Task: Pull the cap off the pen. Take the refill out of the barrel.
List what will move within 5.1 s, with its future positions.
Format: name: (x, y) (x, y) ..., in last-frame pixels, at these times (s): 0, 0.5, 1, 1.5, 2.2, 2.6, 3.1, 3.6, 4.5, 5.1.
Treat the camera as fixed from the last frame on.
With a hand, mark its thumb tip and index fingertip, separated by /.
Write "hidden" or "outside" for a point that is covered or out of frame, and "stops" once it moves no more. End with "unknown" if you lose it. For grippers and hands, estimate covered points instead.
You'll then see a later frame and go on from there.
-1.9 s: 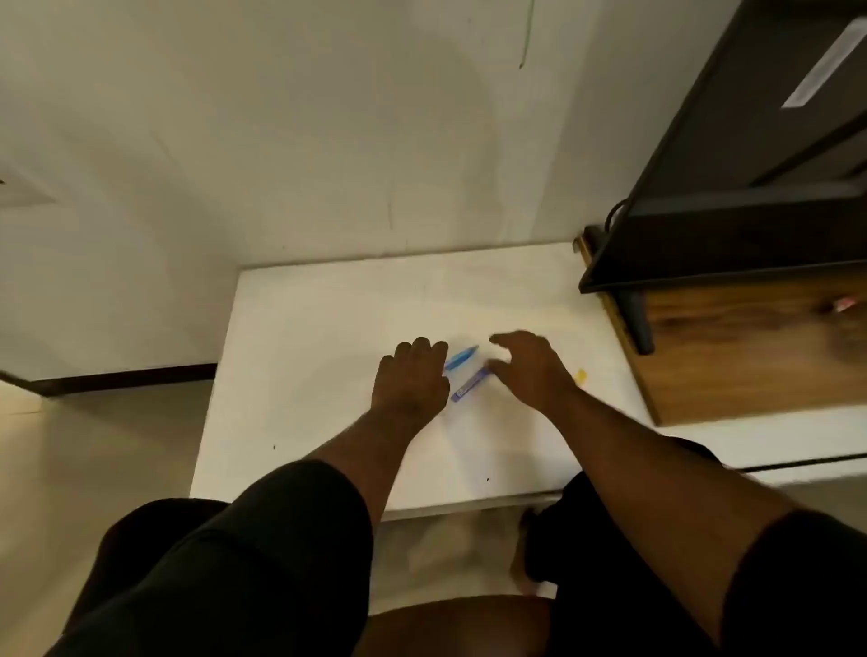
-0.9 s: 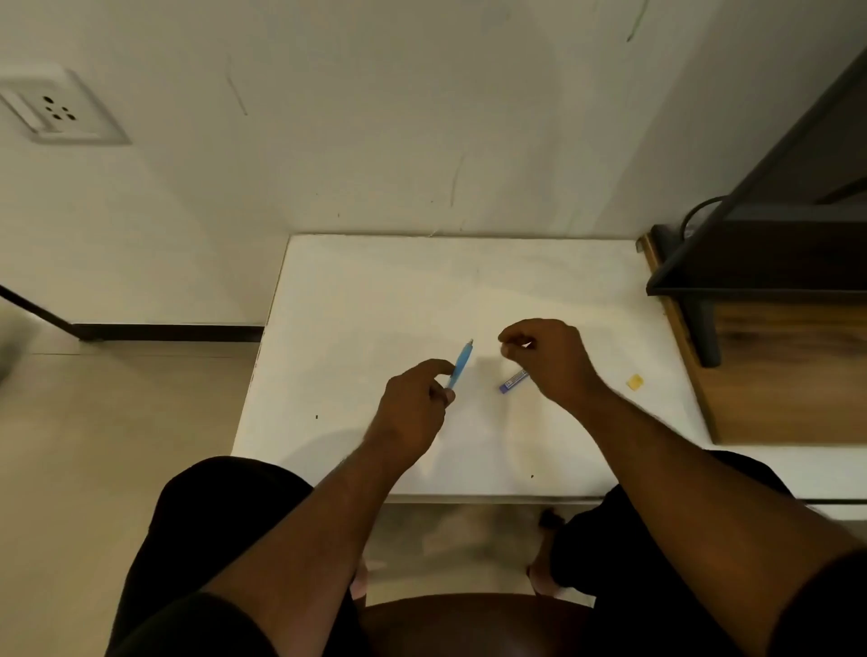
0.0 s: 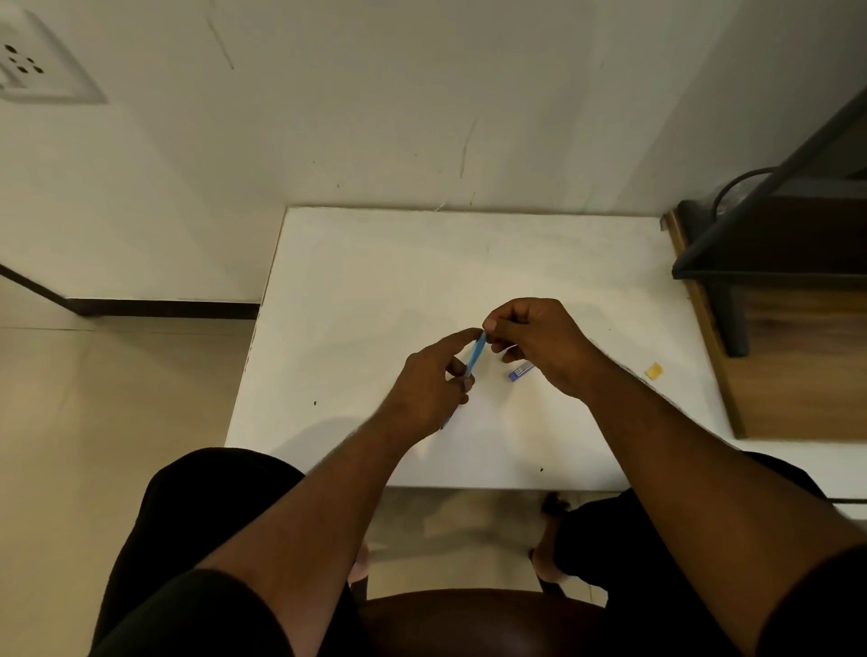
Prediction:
blue mechanical pencil: (466, 375) (467, 378) (458, 383) (451, 389) (463, 413) stops
clear lead refill case: (523, 368) (523, 368) (523, 368) (523, 368) (495, 355) (493, 350) (496, 355) (485, 359) (474, 366) (455, 342)
left hand: (472, 375)/(475, 328) (472, 381)/(478, 331) (470, 382)/(454, 335) (475, 380)/(451, 333) (501, 352)/(491, 356) (495, 355)/(492, 360) (494, 360)/(494, 370) (491, 359)/(489, 358) (484, 364)/(486, 365) (462, 342)/(465, 328)
right hand: (491, 326)/(484, 327) (515, 306)/(506, 306) (522, 332)/(511, 327) (523, 347)/(548, 337) (494, 328)/(497, 318) (497, 318)/(499, 307) (509, 312)/(513, 298) (526, 368)/(523, 366) (491, 339)/(481, 366) (500, 339)/(494, 345)

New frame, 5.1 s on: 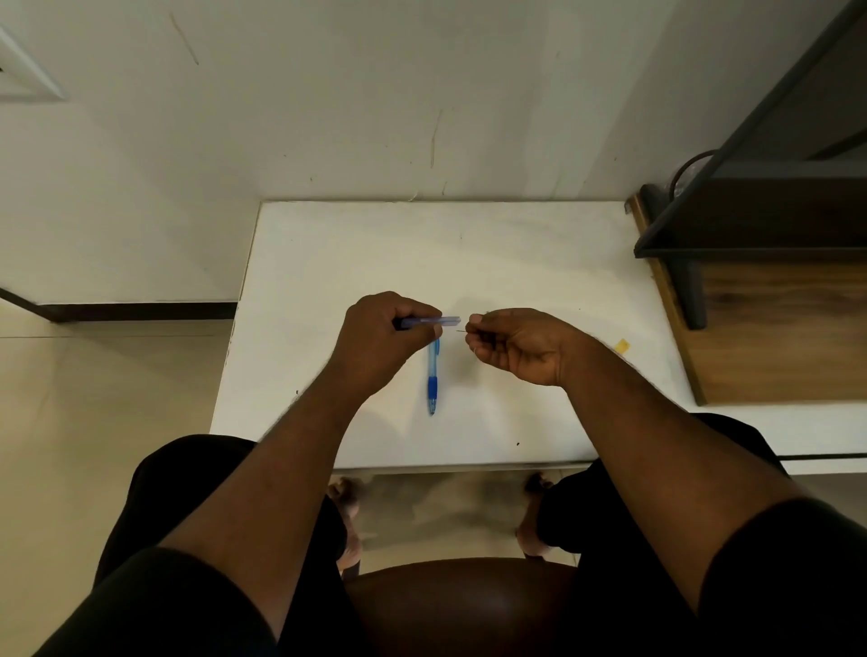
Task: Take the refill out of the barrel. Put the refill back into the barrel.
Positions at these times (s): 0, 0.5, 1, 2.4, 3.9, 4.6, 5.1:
blue mechanical pencil: (433, 367) (433, 367) (433, 367) (441, 303) stops
clear lead refill case: (428, 322) (452, 357) (469, 368) stops
thin pencil lead refill: (467, 331) (484, 312) (482, 313) (477, 280) (466, 293) (466, 293) hidden
left hand: (436, 324)/(438, 311) (466, 352)/(459, 343) (483, 367)/(468, 361) (436, 318)/(443, 289) (449, 322)/(454, 295) stops
right hand: (473, 321)/(468, 327) (490, 317)/(490, 310) (487, 320)/(486, 311) (490, 269)/(480, 254) (481, 281)/(465, 251) (481, 279)/(465, 251) (474, 284)/(458, 257)

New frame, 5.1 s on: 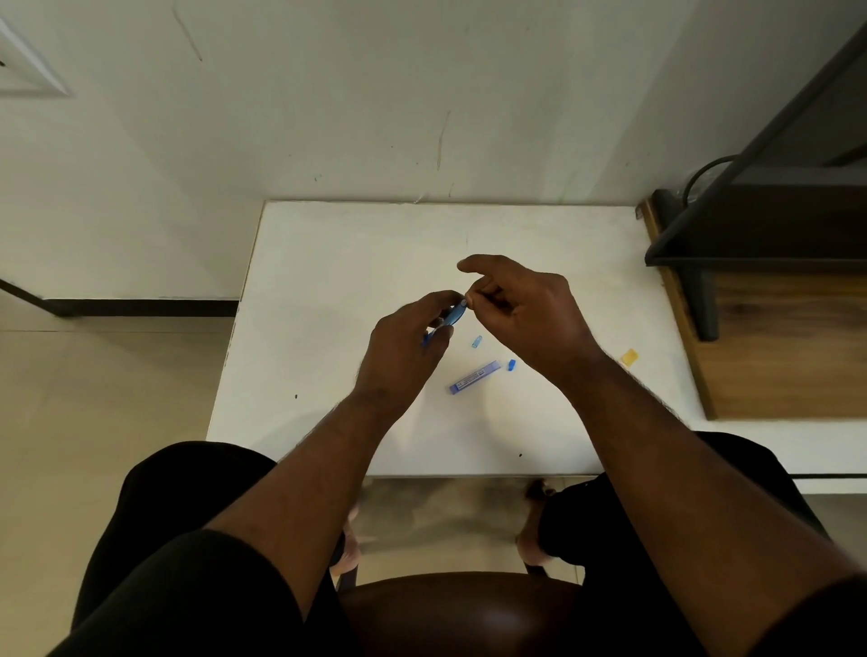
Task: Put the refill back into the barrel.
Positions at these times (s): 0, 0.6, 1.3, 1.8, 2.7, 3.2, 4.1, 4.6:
tiny pencil eraser plug: (492, 320) (492, 320) (492, 320) (483, 309) (462, 283) (463, 287) (465, 293) (455, 280)
right hand: (479, 292)/(463, 263) (463, 302)/(455, 254) (502, 320)/(500, 315) (499, 312)/(497, 319) (475, 278)/(466, 272) (469, 278)/(461, 277) (472, 296)/(465, 286) (473, 344)/(477, 331)

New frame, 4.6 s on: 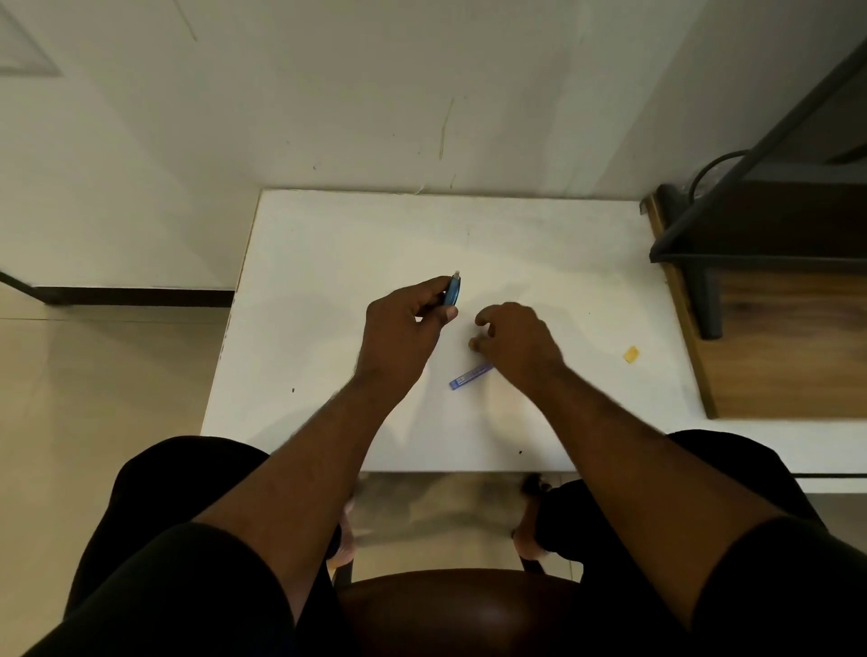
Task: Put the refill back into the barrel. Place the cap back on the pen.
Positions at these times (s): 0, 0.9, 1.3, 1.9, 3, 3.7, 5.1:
blue mechanical pencil: (450, 298) (458, 304) (455, 303) (451, 303) (451, 306) (434, 343) hidden
clear lead refill case: (473, 375) (473, 375) (473, 375) (473, 375) (473, 375) (473, 375) (474, 301)
light blue translucent pencil cap: (481, 331) (485, 322) (479, 307) (465, 274) (462, 288) (444, 326) hidden
dark blue refill case cap: (513, 361) (513, 361) (513, 361) (513, 361) (513, 361) (515, 361) (488, 274)
left hand: (449, 307)/(451, 278) (454, 314)/(460, 287) (452, 315)/(456, 286) (445, 310)/(449, 282) (445, 313)/(452, 288) (440, 353)/(431, 333) (473, 319)/(470, 305)
right hand: (474, 339)/(478, 326) (484, 320)/(480, 299) (489, 319)/(481, 318) (475, 270)/(471, 259) (467, 290)/(463, 280) (507, 355)/(521, 347) (486, 281)/(490, 270)

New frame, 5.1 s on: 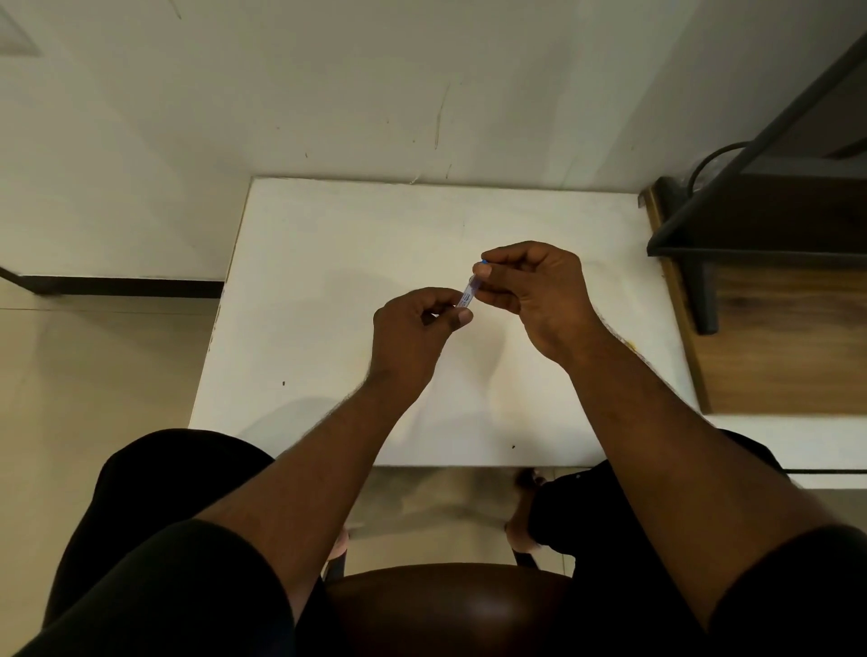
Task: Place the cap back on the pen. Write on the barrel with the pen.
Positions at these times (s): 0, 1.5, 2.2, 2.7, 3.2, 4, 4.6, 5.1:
blue mechanical pencil: hidden (421, 346) (461, 291) (530, 264) (529, 271) (537, 274) stops
clear lead refill case: (467, 294) (484, 339) stops
light blue translucent pencil cap: hidden (437, 319) (486, 244) (561, 217) (564, 223) (586, 225) stops
dark blue refill case cap: (482, 265) (486, 311) (488, 319) stops
left hand: (467, 311)/(464, 298) (438, 355)/(410, 339) (460, 298)/(455, 293) (444, 288)/(432, 259) (435, 305)/(446, 286) (463, 345)/(484, 348) (461, 347)/(484, 349) (462, 336)/(479, 348)
right hand: (481, 273)/(484, 262) (491, 321)/(487, 312) (472, 250)/(457, 257) (569, 195)/(522, 255) (554, 198)/(540, 259) (580, 203)/(563, 257) (576, 202)/(558, 261) (575, 202)/(555, 264)

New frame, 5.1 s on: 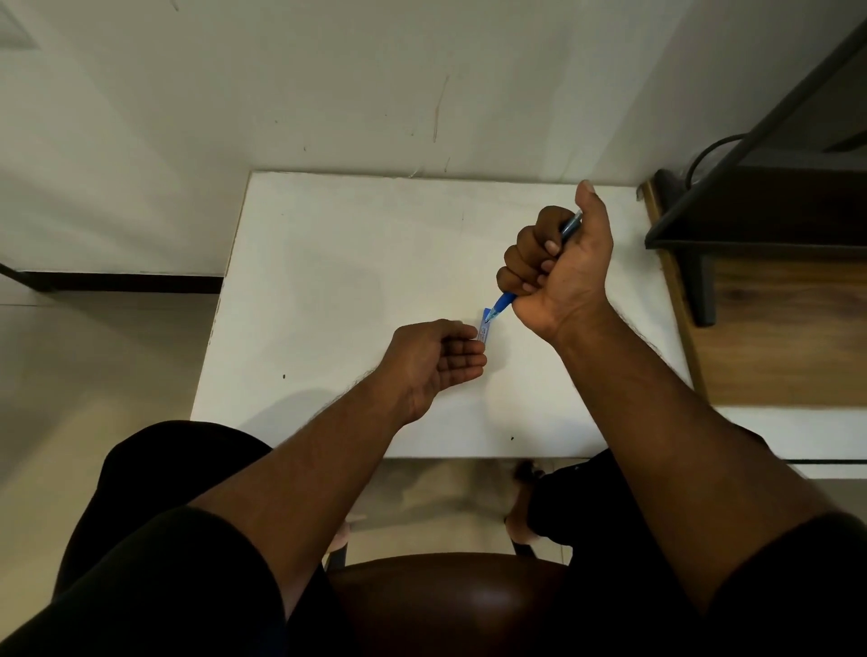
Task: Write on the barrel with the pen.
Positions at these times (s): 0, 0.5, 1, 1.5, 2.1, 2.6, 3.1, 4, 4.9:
blue mechanical pencil: (534, 267) (534, 267) (530, 270) (530, 270) (531, 270) (528, 272) (529, 270) (531, 270) (470, 292)
light blue translucent pencil cap: (578, 217) (580, 216) (572, 219) (571, 221) (571, 221) (568, 223) (570, 218) (581, 224) (471, 245)
left hand: (460, 329)/(477, 340) (447, 329)/(465, 348) (441, 333)/(460, 352) (441, 332)/(459, 350) (441, 332)/(458, 348) (440, 331)/(458, 349) (441, 332)/(459, 349) (441, 330)/(458, 349) (411, 332)/(400, 312)
right hand: (573, 194)/(553, 255) (577, 195)/(552, 254) (570, 197)/(552, 251) (568, 201)/(549, 253) (567, 203)/(555, 254) (564, 203)/(551, 256) (566, 199)/(548, 259) (576, 204)/(558, 253) (457, 269)/(466, 267)

